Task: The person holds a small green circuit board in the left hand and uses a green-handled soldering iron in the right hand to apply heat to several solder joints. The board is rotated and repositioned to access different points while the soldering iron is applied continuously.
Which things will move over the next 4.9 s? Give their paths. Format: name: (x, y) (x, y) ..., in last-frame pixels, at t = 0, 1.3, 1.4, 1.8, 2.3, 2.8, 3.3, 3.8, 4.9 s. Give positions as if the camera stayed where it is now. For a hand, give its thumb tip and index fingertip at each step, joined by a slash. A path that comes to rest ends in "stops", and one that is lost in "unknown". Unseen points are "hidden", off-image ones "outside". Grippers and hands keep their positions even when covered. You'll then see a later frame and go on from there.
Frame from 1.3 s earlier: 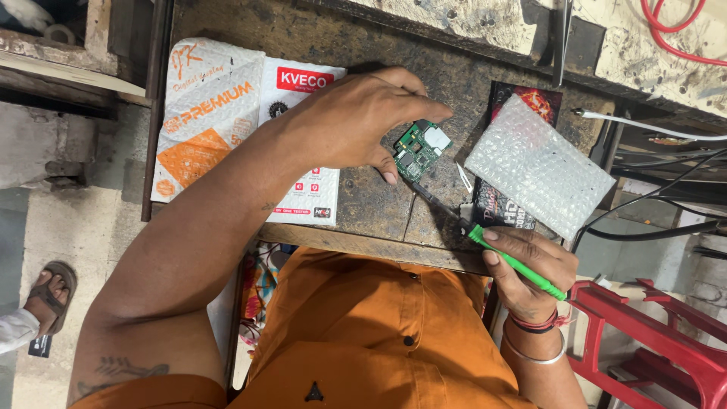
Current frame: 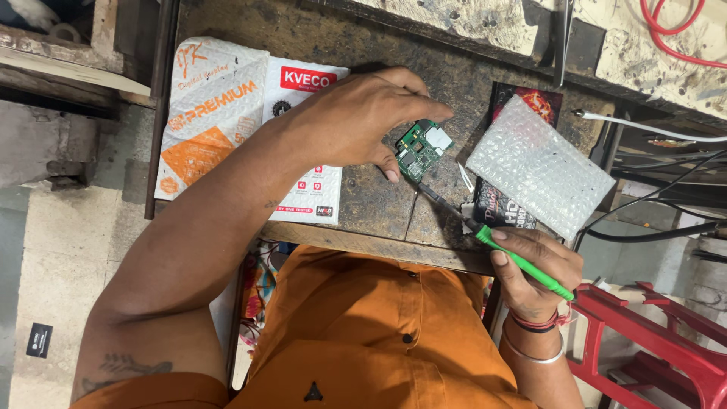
green-handled soldering iron: (495, 242) (516, 220) (505, 231) (494, 238) (493, 234) stops
right hand: (497, 244)/(502, 232) (516, 228)/(524, 213) (509, 235)/(516, 224) (499, 239)/(503, 230) (496, 238)/(501, 226) stops

